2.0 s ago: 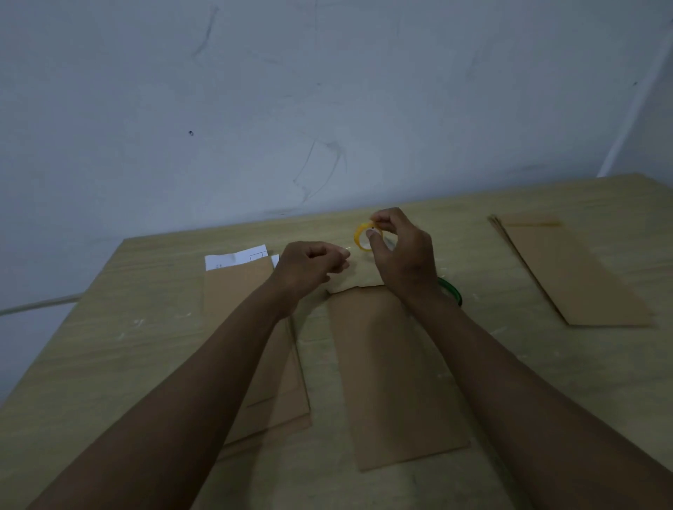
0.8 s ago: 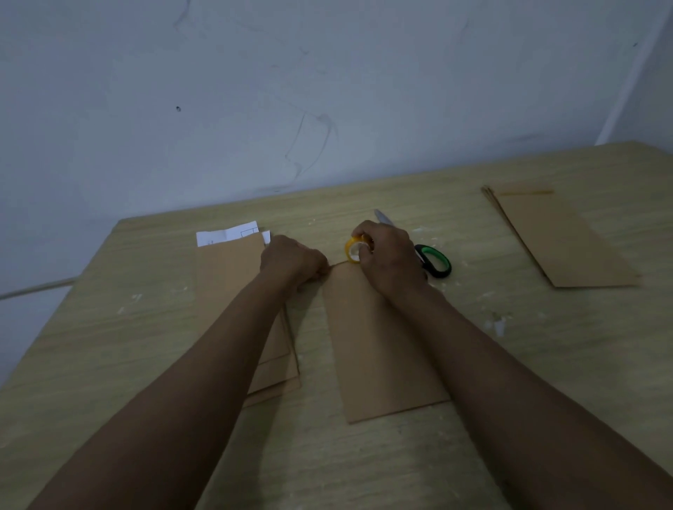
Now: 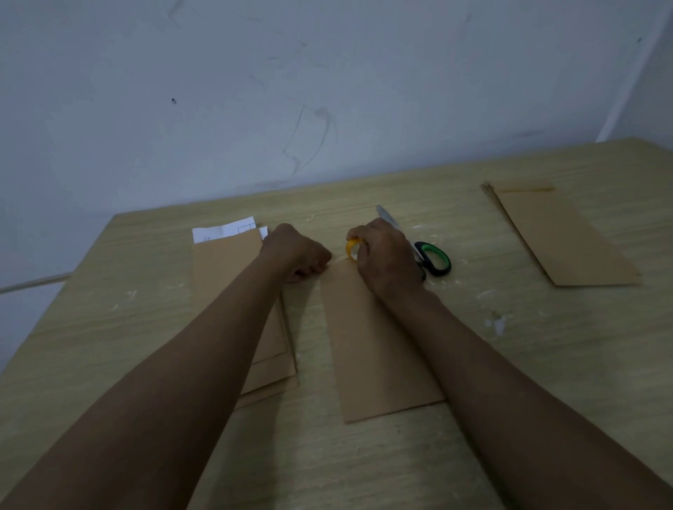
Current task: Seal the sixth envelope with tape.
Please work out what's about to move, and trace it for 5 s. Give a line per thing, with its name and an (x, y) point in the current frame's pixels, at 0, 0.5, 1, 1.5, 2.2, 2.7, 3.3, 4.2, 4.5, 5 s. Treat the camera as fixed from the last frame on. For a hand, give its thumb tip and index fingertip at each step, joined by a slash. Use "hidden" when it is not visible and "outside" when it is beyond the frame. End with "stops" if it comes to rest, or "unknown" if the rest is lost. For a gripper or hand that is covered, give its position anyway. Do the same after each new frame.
yellow tape roll: (355, 248) (353, 250) (371, 246) (377, 244) (391, 241) (390, 243) (402, 237) (392, 240) (399, 232) (395, 237)
brown envelope: (376, 339) (376, 337) (378, 335) (384, 334) (380, 331) (385, 332) (373, 331) (358, 328) stops
left hand: (325, 262)/(319, 262) (324, 286)/(332, 274) (353, 281)/(339, 259) (359, 272)/(336, 287) (379, 271)/(346, 266) (380, 279)/(353, 261) (381, 283)/(356, 257) (378, 280)/(367, 248) (378, 279)/(368, 250) (392, 275)/(369, 250)
right hand: (367, 245)/(350, 234) (365, 245)/(349, 231) (385, 247)/(363, 238) (387, 241)/(374, 227) (401, 240)/(392, 224) (401, 240)/(389, 225) (409, 236)/(400, 218) (398, 234)/(393, 217) (405, 228)/(401, 214) (400, 233)/(396, 225)

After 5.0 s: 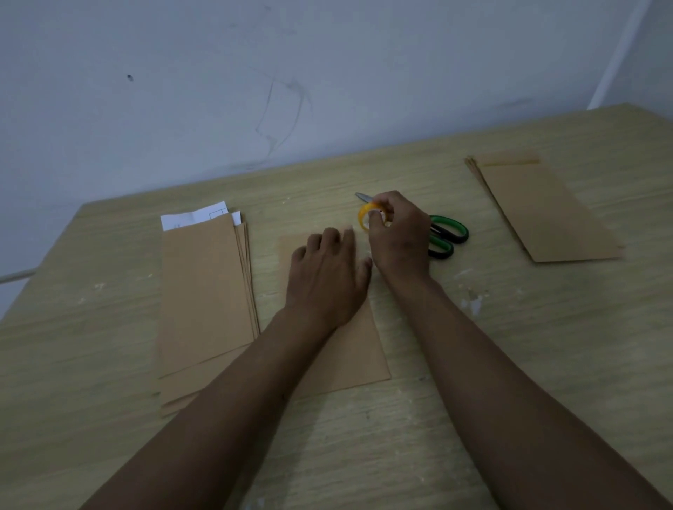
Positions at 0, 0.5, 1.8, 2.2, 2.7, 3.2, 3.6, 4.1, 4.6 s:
yellow tape roll: (370, 217) (377, 210) (366, 201) (346, 195) (316, 183) (305, 184) (309, 188) stops
green and black scissors: (435, 229) (435, 229) (417, 217) (394, 225) (384, 222) (361, 249) (342, 247) (341, 243) (353, 237)
left hand: (367, 257)/(345, 231) (362, 258)/(345, 234) (365, 209)/(357, 209) (348, 202)/(339, 204) (317, 190)/(311, 191) (306, 188)/(299, 191) (309, 193)/(303, 195) (312, 190)/(306, 194) (312, 185)/(307, 191)
right hand: (375, 213)/(371, 204) (383, 205)/(378, 192) (413, 232)/(426, 216) (397, 239)/(409, 226) (366, 243)/(391, 246) (351, 274)/(374, 263) (334, 273)/(354, 259) (339, 260)/(346, 248) (354, 244)/(366, 233)

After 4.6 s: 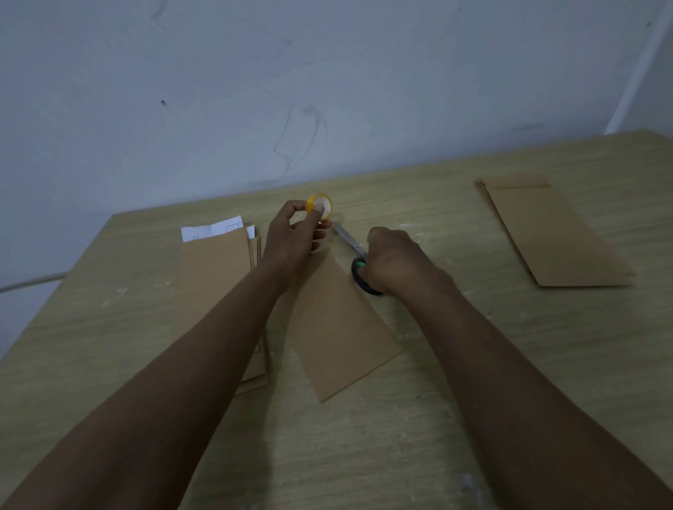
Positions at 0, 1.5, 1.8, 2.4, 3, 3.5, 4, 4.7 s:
green and black scissors: (360, 254) (388, 253) stops
brown envelope: (336, 321) (336, 321) (336, 321) (336, 321) (328, 323) (327, 319) (329, 248) (545, 202)
left hand: (321, 204)/(317, 209) (291, 230)/(281, 215) (288, 227)/(288, 221) (291, 231)/(277, 225) (296, 253)/(290, 244) (291, 256)/(290, 249) (312, 198)/(303, 190) (516, 208)/(470, 187)
right hand: (359, 261)/(372, 251) (318, 197)/(314, 189) (317, 198)/(315, 189) (317, 200)/(316, 191) (302, 250)/(308, 235) (311, 248)/(305, 241) (345, 189)/(378, 166) (547, 191)/(563, 171)

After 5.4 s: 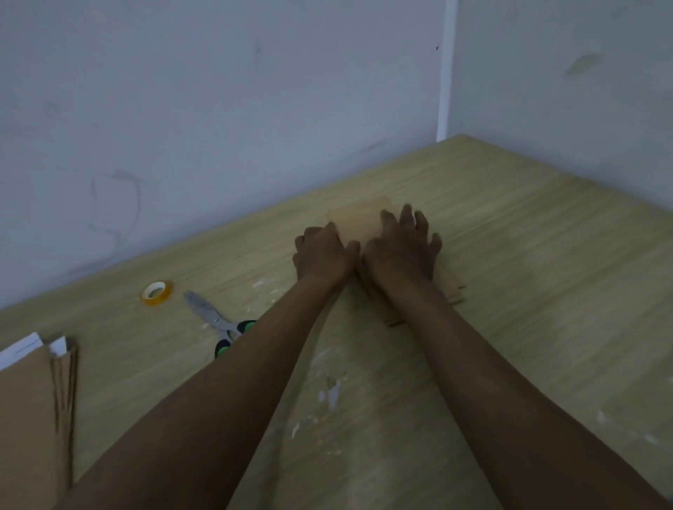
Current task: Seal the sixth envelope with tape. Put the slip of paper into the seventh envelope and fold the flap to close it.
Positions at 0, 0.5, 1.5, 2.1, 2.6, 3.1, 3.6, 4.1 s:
brown envelope: (386, 252) (123, 363) stops
brown envelope: (25, 436) (25, 436) outside outside outside outside outside outside
white paper slip: (19, 350) (19, 350) (19, 350) outside (38, 306) (39, 304) (27, 314) (36, 294)
left hand: (354, 239)/(335, 231) (160, 280)/(149, 248) outside outside outside outside outside outside
right hand: (375, 238)/(386, 209) (200, 265)/(207, 242) outside/(30, 364) (11, 379)/(8, 380) (7, 319)/outside (14, 312)/outside outside outside

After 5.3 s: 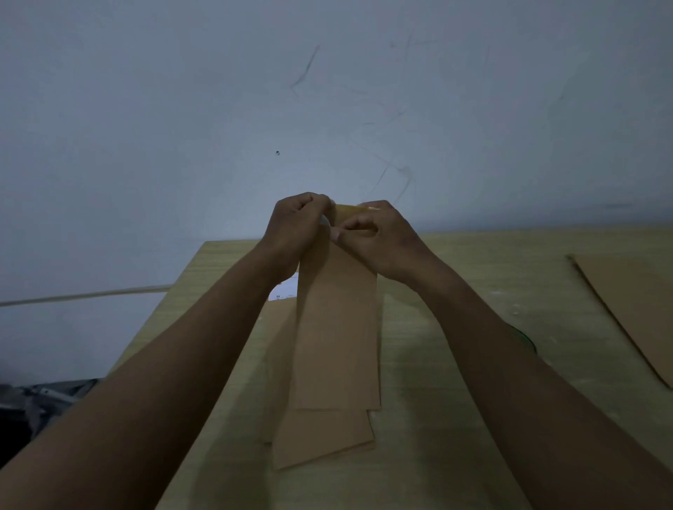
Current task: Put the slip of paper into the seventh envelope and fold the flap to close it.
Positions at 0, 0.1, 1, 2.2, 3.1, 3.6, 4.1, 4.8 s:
brown envelope: (338, 310) (334, 311) (343, 323) (349, 294) (367, 305) (374, 312) (363, 327) (385, 336)
left hand: (326, 204)/(337, 214) (327, 205)/(335, 217) (339, 216)/(348, 229) (331, 182)/(342, 193) (347, 214)/(345, 200) (346, 225)/(346, 222) (356, 220)/(348, 234) (360, 239)/(361, 238)
right hand: (329, 232)/(331, 234) (329, 235)/(332, 241) (329, 237)/(335, 239) (327, 224)/(337, 207) (360, 225)/(368, 208) (363, 224)/(369, 218) (369, 219)/(368, 234) (377, 240)/(386, 238)

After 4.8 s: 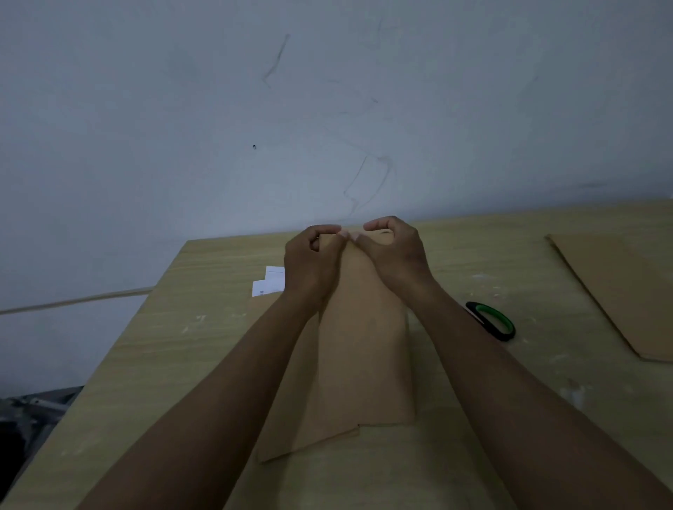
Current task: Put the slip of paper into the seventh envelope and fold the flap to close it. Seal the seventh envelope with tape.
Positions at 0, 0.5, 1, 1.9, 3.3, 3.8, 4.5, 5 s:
yellow tape roll: (386, 257) (386, 257) (386, 257) (385, 251) (408, 261) (409, 284) (406, 290) (407, 291)
brown envelope: (364, 324) (420, 370) (424, 381) (412, 377) stops
left hand: (339, 230)/(340, 229) (367, 277)/(379, 270) (374, 287)/(375, 280) (362, 254)/(364, 248) (373, 274)/(376, 271) (370, 290)/(367, 288) (371, 302)/(361, 297) (372, 300)/(359, 290)
right hand: (356, 230)/(365, 228) (433, 270)/(419, 267) (431, 282)/(421, 274) (385, 248)/(388, 244) (412, 259)/(407, 245) (409, 282)/(401, 271) (408, 288)/(397, 275) (408, 287)/(396, 274)

